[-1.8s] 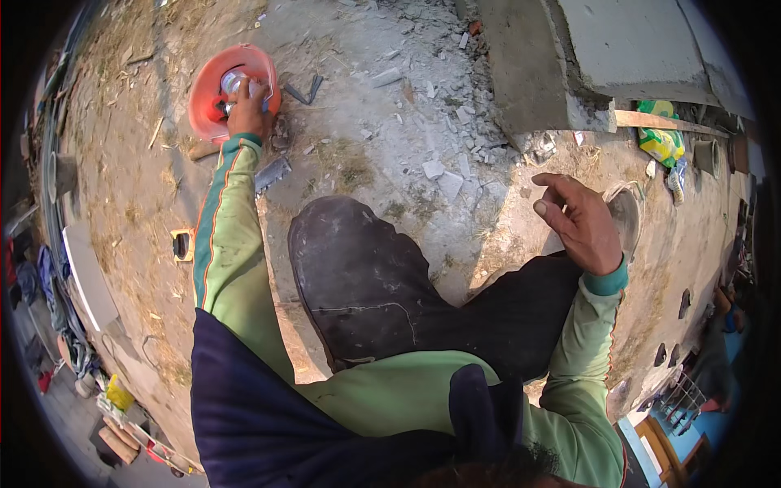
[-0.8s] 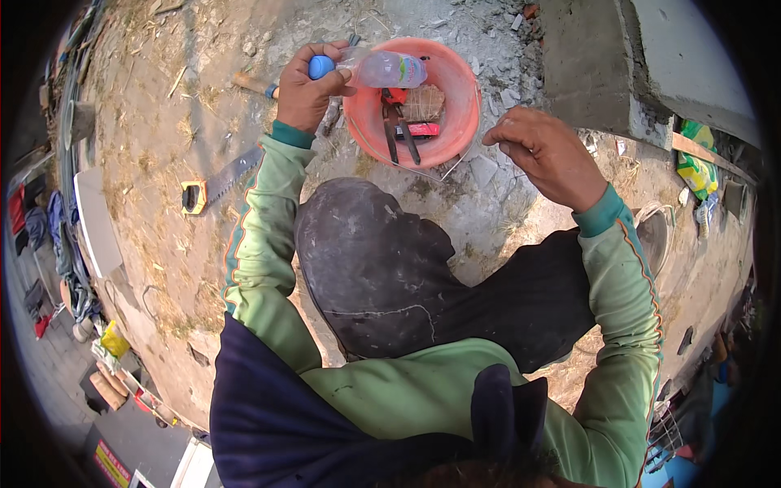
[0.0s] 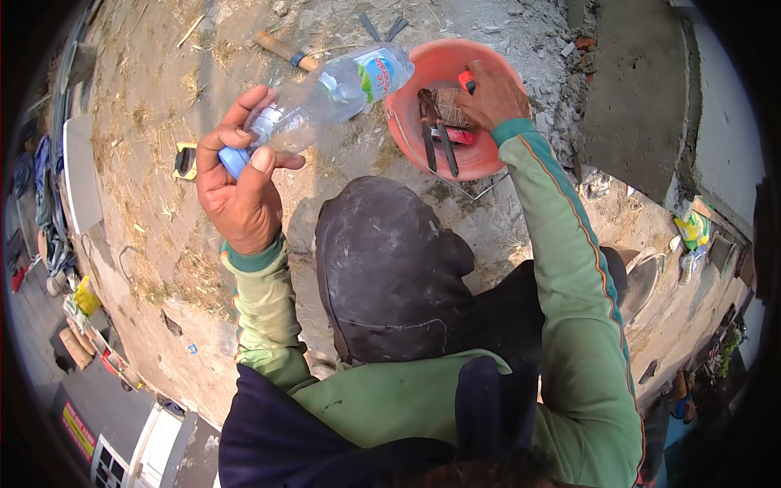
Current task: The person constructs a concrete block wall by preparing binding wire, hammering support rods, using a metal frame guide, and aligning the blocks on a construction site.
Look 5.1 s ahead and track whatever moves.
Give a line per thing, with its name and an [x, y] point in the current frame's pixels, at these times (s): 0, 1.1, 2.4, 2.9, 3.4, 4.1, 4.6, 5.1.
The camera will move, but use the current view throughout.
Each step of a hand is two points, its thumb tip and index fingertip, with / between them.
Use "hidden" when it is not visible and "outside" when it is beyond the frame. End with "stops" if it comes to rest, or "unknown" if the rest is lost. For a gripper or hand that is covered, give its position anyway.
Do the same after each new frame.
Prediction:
clear plastic bottle with blue cap: [323, 100] [341, 121] [430, 86] [431, 85] [437, 84] [445, 112] [444, 71] [444, 71]
red plastic measuring tool: [467, 82] hidden [482, 88] [464, 82] [471, 97] stops
left hand: [264, 147]/[245, 132] [295, 156]/[279, 139] [456, 47]/[457, 20] [442, 60]/[435, 23] [430, 58]/[427, 24] [439, 74]/[429, 41] unknown
right hand: [460, 98]/[468, 68] [447, 118]/[442, 100] [474, 143]/[471, 133] [454, 116]/[452, 113] [432, 135]/[433, 130] [480, 151]/[476, 143] unknown

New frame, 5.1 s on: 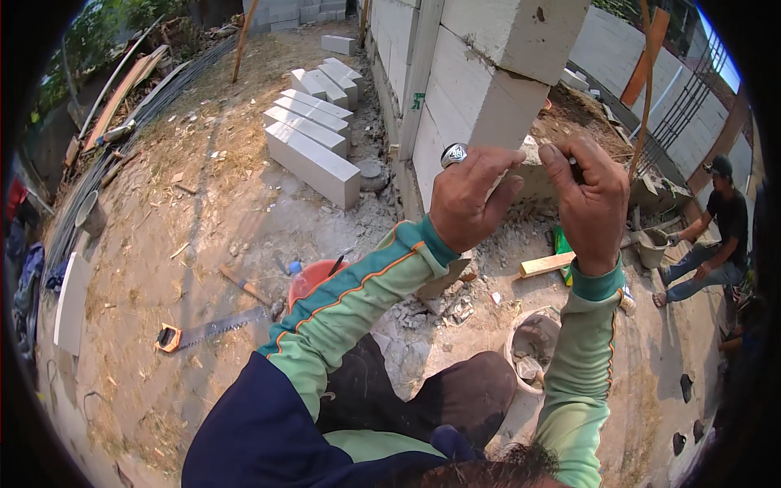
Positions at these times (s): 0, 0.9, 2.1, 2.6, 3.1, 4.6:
steel nail: hidden hidden hidden [557, 174] [548, 110] [553, 123]
thin binding wire: hidden [515, 92] [548, 135] [534, 126] [520, 101] [514, 98]
left hand: [516, 183]/[519, 157] [490, 105]/[479, 69] [541, 160]/[541, 144] [554, 205]/[554, 185] [528, 120]/[534, 116] [539, 132]/[543, 137]
right hand: [550, 152]/[559, 155] [566, 130]/[563, 140] [573, 157]/[555, 153] [578, 156]/[560, 143] [577, 170]/[573, 163] [562, 198]/[563, 191]

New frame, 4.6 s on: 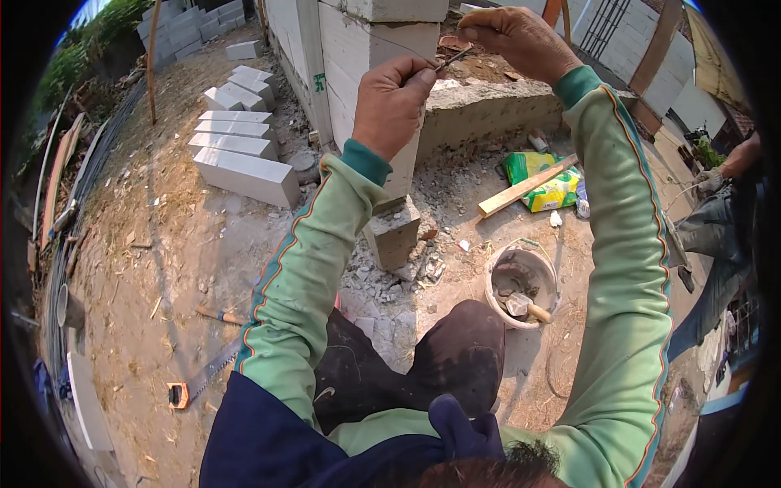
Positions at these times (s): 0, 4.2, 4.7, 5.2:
left hand: [438, 73]/[445, 76] [431, 148]/[428, 126] [216, 264]/[206, 257] [266, 319]/[266, 318]

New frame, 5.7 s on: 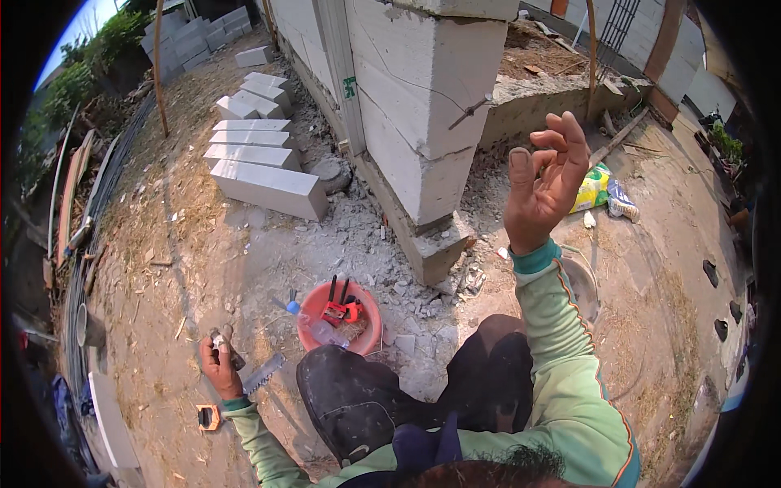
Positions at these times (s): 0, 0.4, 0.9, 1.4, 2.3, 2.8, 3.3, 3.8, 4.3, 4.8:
wooden-handled ball-peen hammer: [223, 349] [447, 318] [548, 265] [536, 273] [607, 194] [584, 162] [642, 188] [665, 236] [556, 163] [551, 159]
steel nail: [469, 113] [469, 113] [436, 132] [514, 111] [500, 97] [500, 89] [497, 93] [497, 94] [482, 99] [479, 102]
thin binding wire: [421, 85] [421, 85] [386, 93] [406, 79] [440, 59] [440, 52] [437, 55] [446, 60] [436, 59] [431, 57]
left hand: [232, 348]/[225, 336] [417, 320]/[417, 267] [450, 129]/[431, 103] [494, 107]/[501, 93] [482, 108]/[499, 88] [481, 105]/[495, 86] [484, 102]/[492, 85] [470, 118]/[489, 85] [476, 130]/[482, 83] [470, 139]/[471, 86]
right hand: [504, 160]/[555, 120] [435, 319]/[435, 288] [540, 256]/[527, 250] [543, 261]/[527, 247] [582, 224]/[621, 180] [569, 199]/[597, 153] [590, 201]/[629, 162] [611, 214]/[665, 190] [557, 194]/[590, 153] [542, 190]/[571, 149]

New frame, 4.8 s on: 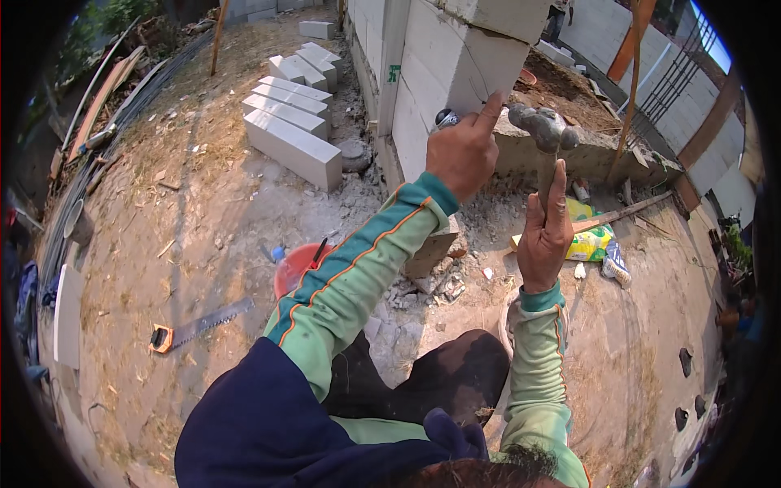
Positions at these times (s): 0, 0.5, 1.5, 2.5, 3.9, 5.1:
wooden-handled ball-peen hammer: [545, 161] [551, 163] [606, 191] [524, 151] [505, 159] [450, 331]
left hand: [485, 138]/[497, 92] [462, 118]/[440, 63] [458, 121]/[441, 68] [454, 121]/[443, 71] [450, 123]/[441, 73] [282, 320]/[274, 293]
right hand: [536, 196]/[568, 164] [540, 202]/[571, 168] [554, 200]/[594, 176] [517, 185]/[540, 151] [502, 185]/[529, 157] [453, 346]/[448, 340]

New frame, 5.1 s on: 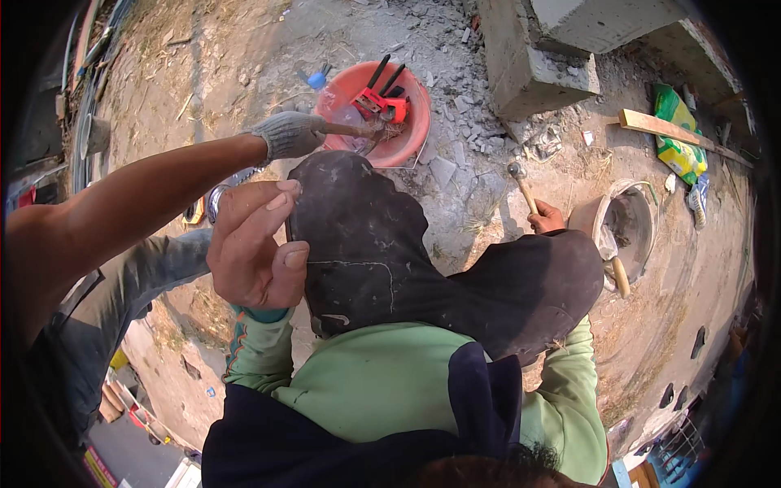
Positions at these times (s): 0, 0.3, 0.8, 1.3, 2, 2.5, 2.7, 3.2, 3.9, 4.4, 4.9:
black metal pincers: [384, 78] [384, 78] [384, 78] [384, 78] [384, 78] [384, 78] [384, 78] [384, 78] [384, 78] [348, 88] [404, 322]
wooden-handled ball-peen hammer: [526, 192] [496, 170] [278, 135] [364, 194] [364, 194] [364, 194] [364, 194] [364, 194] [364, 194] [364, 194] hidden
left hand: [305, 247]/[285, 199] [286, 256]/[257, 215] [255, 222]/[238, 180] [267, 193]/[263, 156] [337, 163]/[341, 164] [373, 166]/[375, 170] [334, 187]/[337, 191] [309, 237]/[296, 226] [384, 106]/[370, 73] [338, 75]/[321, 67] [358, 386]/[316, 381]
right hand: [530, 216]/[526, 206] [514, 194]/[494, 176] [308, 164]/[294, 153] [356, 120]/[353, 109] [399, 99]/[400, 87] [456, 182]/[461, 177] [458, 218]/[458, 214] [417, 349]/[416, 343] [388, 354]/[400, 340] [341, 335]/[349, 326] [411, 374]/[386, 337]

